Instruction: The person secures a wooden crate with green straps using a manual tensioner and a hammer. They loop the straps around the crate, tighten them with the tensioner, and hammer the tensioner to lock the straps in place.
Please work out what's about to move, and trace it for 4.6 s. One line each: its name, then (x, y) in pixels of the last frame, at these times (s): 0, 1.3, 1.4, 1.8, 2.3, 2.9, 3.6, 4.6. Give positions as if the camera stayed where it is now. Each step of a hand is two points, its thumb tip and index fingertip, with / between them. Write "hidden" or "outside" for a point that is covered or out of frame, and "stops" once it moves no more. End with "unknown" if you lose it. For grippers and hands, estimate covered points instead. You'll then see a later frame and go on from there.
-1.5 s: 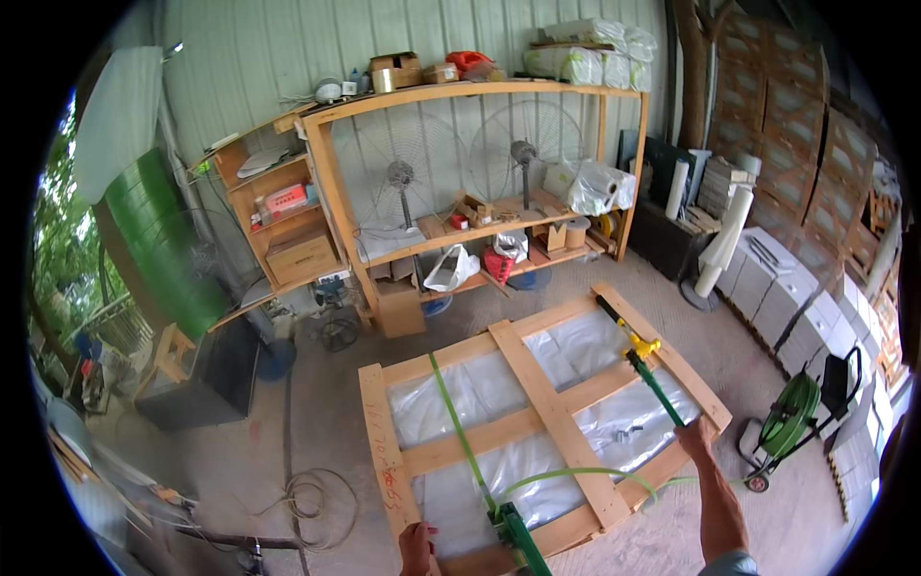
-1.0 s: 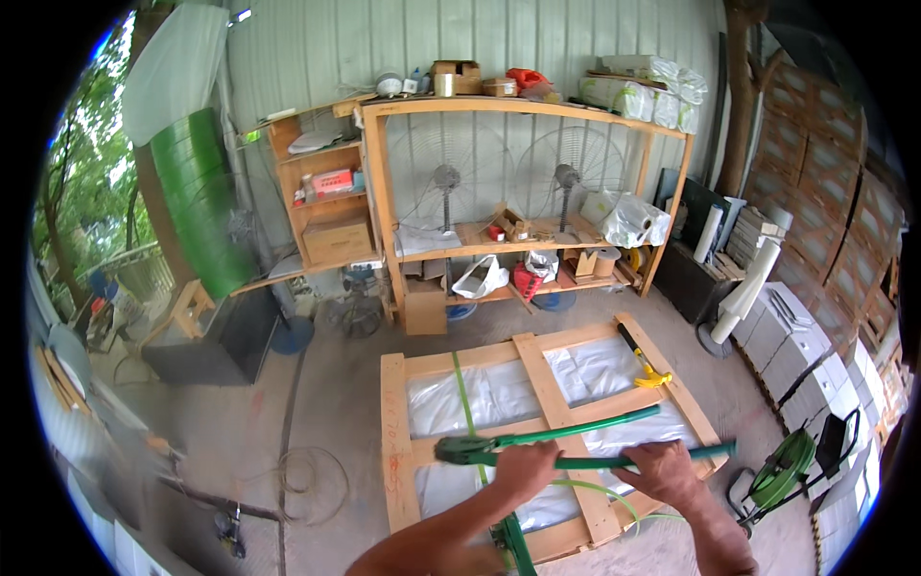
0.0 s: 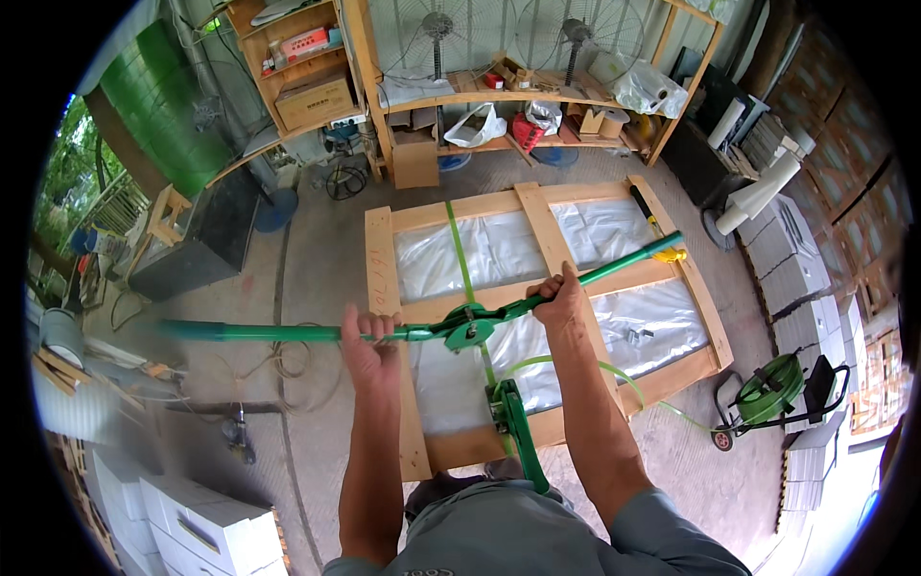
long-handled green strap sealer: (463, 325) (485, 356) (486, 357) (487, 353) (484, 359) (484, 357) (473, 355) (481, 349)
left hand: (351, 305)/(363, 337) (403, 337)/(409, 357) (393, 339)/(400, 358) (249, 347)/(270, 354) (266, 326)/(289, 346) (255, 316)/(274, 346) (285, 366)/(288, 390) (477, 260)/(481, 282)
right hand: (569, 261)/(562, 283) (572, 309)/(566, 326) (576, 307)/(573, 323) (671, 285)/(664, 298) (691, 248)/(689, 272) (723, 235)/(708, 244) (729, 257)/(722, 269) (545, 252)/(561, 254)

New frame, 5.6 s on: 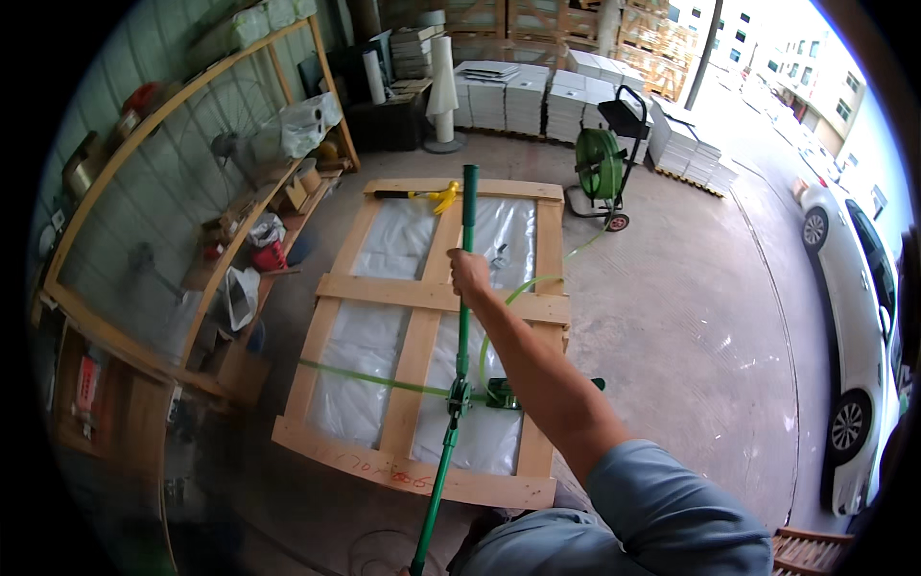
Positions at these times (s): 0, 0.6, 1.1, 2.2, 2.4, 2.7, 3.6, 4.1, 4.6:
long-handled green strap sealer: (459, 395) (444, 407) (407, 412) stops
green strap tensioner: (504, 393) (504, 393) (504, 393) (528, 392) (528, 391) (526, 394) (526, 390) (518, 372) (521, 373)
left hand: outside/(417, 575) (457, 567)/(451, 574) (473, 504)/(476, 519) (502, 464)/(490, 460) (503, 463)/(491, 460) (510, 465)/(496, 463) (504, 463)/(495, 462) stops
right hand: (452, 252)/(459, 263) (356, 324)/(367, 336) (434, 494)/(428, 486) (564, 406)/(570, 400) (564, 405)/(571, 400) (562, 407)/(566, 395) (568, 392)/(570, 389) (558, 360)/(560, 351) (560, 391)/(556, 399)

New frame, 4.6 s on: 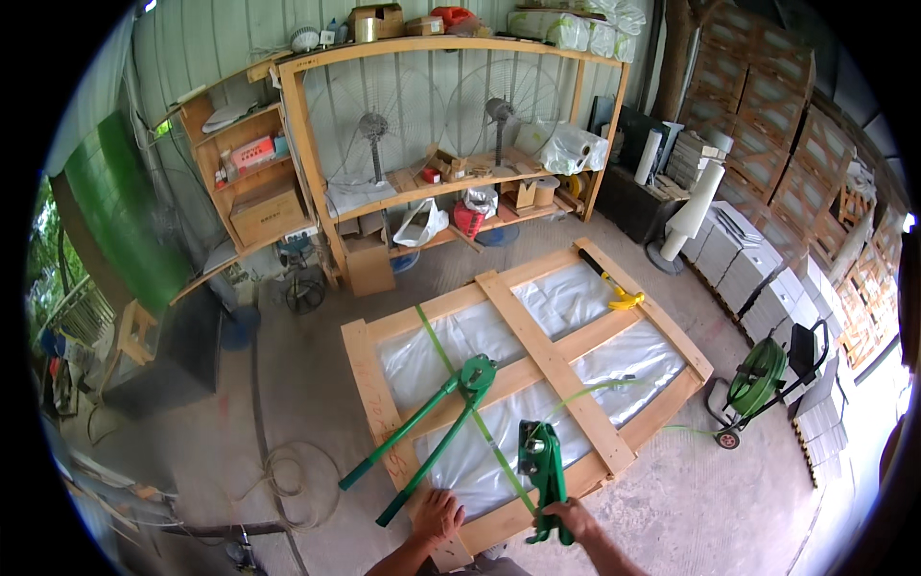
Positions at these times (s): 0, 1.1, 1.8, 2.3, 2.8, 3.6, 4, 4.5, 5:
green strap tensioner: (541, 468) (500, 500) (500, 511) (513, 503) (511, 456) (525, 457) stops
long green plastic strap: (587, 389) (587, 389) (587, 389) outside (612, 506) (599, 563) outside outside outside
left hand: (462, 508)/(455, 503) (470, 538)/(460, 533) (473, 544)/(459, 538) (493, 545)/(483, 546) (504, 500)/(497, 507) (521, 537)/(520, 543) (538, 569)/outside outside outside
right hand: (550, 509)/(541, 511) (535, 540)/(537, 540) (522, 525)/(527, 527) (521, 524)/(524, 525) (593, 521)/(577, 530) (525, 559)/(525, 550) (542, 552)/(542, 548) (534, 557)/(520, 575) outside

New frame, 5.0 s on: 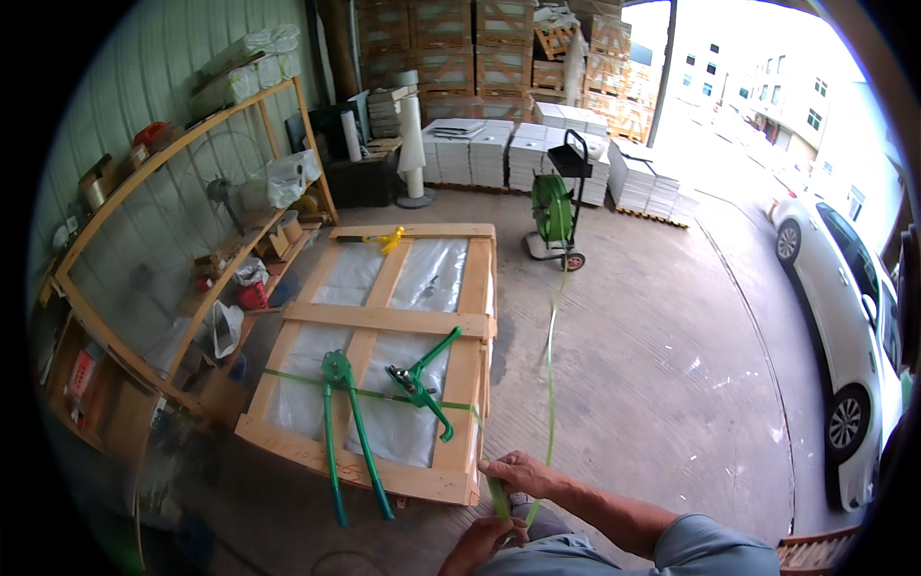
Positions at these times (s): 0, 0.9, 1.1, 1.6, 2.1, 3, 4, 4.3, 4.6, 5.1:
long green plastic strap: (518, 511) (495, 492) (496, 506) (498, 511) (511, 514) outside (229, 543) (251, 475) (359, 448) (296, 391)
left hand: (507, 520)/(521, 525) (465, 479)/(475, 475) (461, 491)/(459, 487) (489, 501)/(508, 490) outside outside (144, 535)/(147, 514) (136, 469)/(142, 465) (120, 416)/(121, 430) (107, 382)/(110, 391)
right hand: (484, 463)/(506, 485) (529, 491)/(541, 504) (525, 506)/(532, 513) (528, 514)/(523, 512) (558, 488)/(563, 484) outside (229, 538)/(246, 533) (187, 489)/(196, 489) (356, 443)/(363, 446) (293, 374)/(308, 384)

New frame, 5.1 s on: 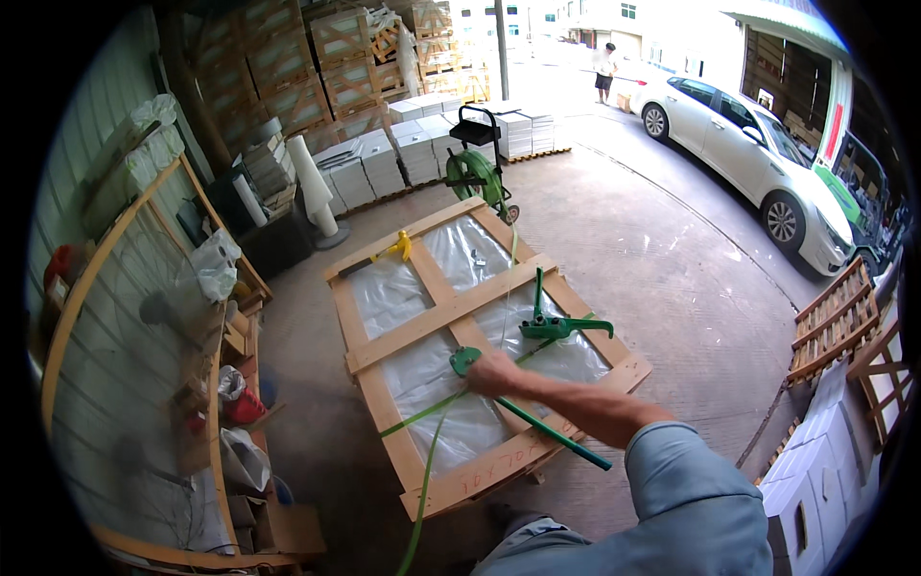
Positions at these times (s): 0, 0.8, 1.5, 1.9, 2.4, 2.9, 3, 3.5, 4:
long green plastic strap: (443, 420) (284, 532) (302, 486) (242, 383) (285, 362) (258, 339) (243, 339) (261, 350) (271, 360)
left hand: outside (212, 539)/(222, 552) (162, 451)/(169, 465) (216, 429)/(221, 440) (215, 440)/(220, 433) (208, 429)/(208, 440) (206, 407)/(207, 421) (214, 408)/(212, 417) (225, 395)/(225, 405)
right hand: (463, 385)/(482, 383) outside outside (234, 361)/(230, 362) (289, 363)/(296, 359) (243, 316)/(246, 313) (229, 332)/(232, 329) (254, 333)/(253, 331) (272, 371)/(278, 369)

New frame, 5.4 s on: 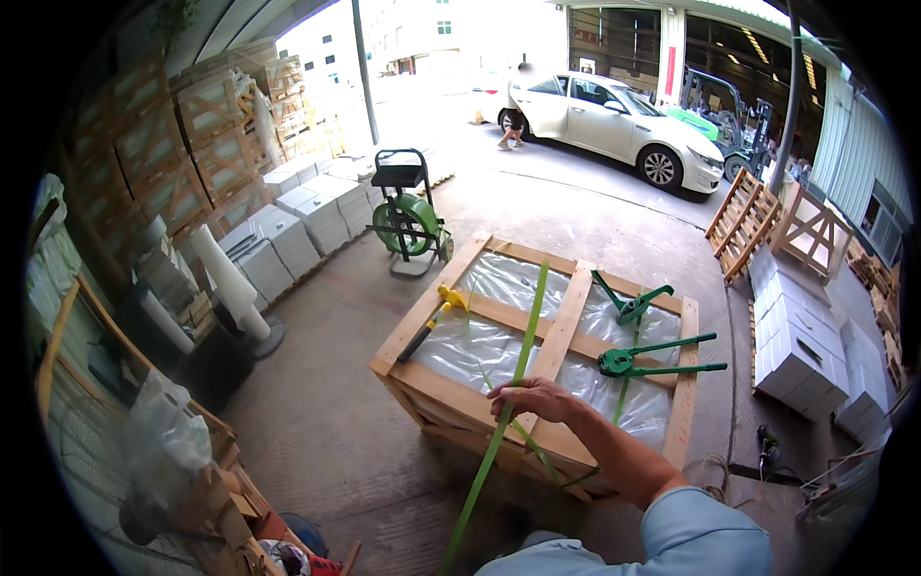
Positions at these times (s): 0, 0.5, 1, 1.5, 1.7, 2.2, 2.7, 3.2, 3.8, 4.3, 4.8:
long green plastic strap: (505, 410) (512, 414) (496, 418) (443, 473) (448, 512) (457, 531) (460, 501) (456, 496) (504, 518) (489, 471) (489, 471)
left hand: outside outside outside outside outside outside (461, 518)/(463, 525) (454, 532)/(453, 536) (483, 516)/(483, 518) (458, 476)/(449, 472) (460, 570)/(465, 574)
right hand: (507, 391)/(494, 398) (520, 394)/(524, 393) (503, 399)/(498, 406) (442, 468)/(441, 474) (444, 502)/(445, 507) (471, 520)/(472, 524) (468, 502)/(471, 512) (480, 463)/(480, 469) (478, 456)/(481, 463) (452, 484)/(454, 485) (502, 538)/(507, 543)

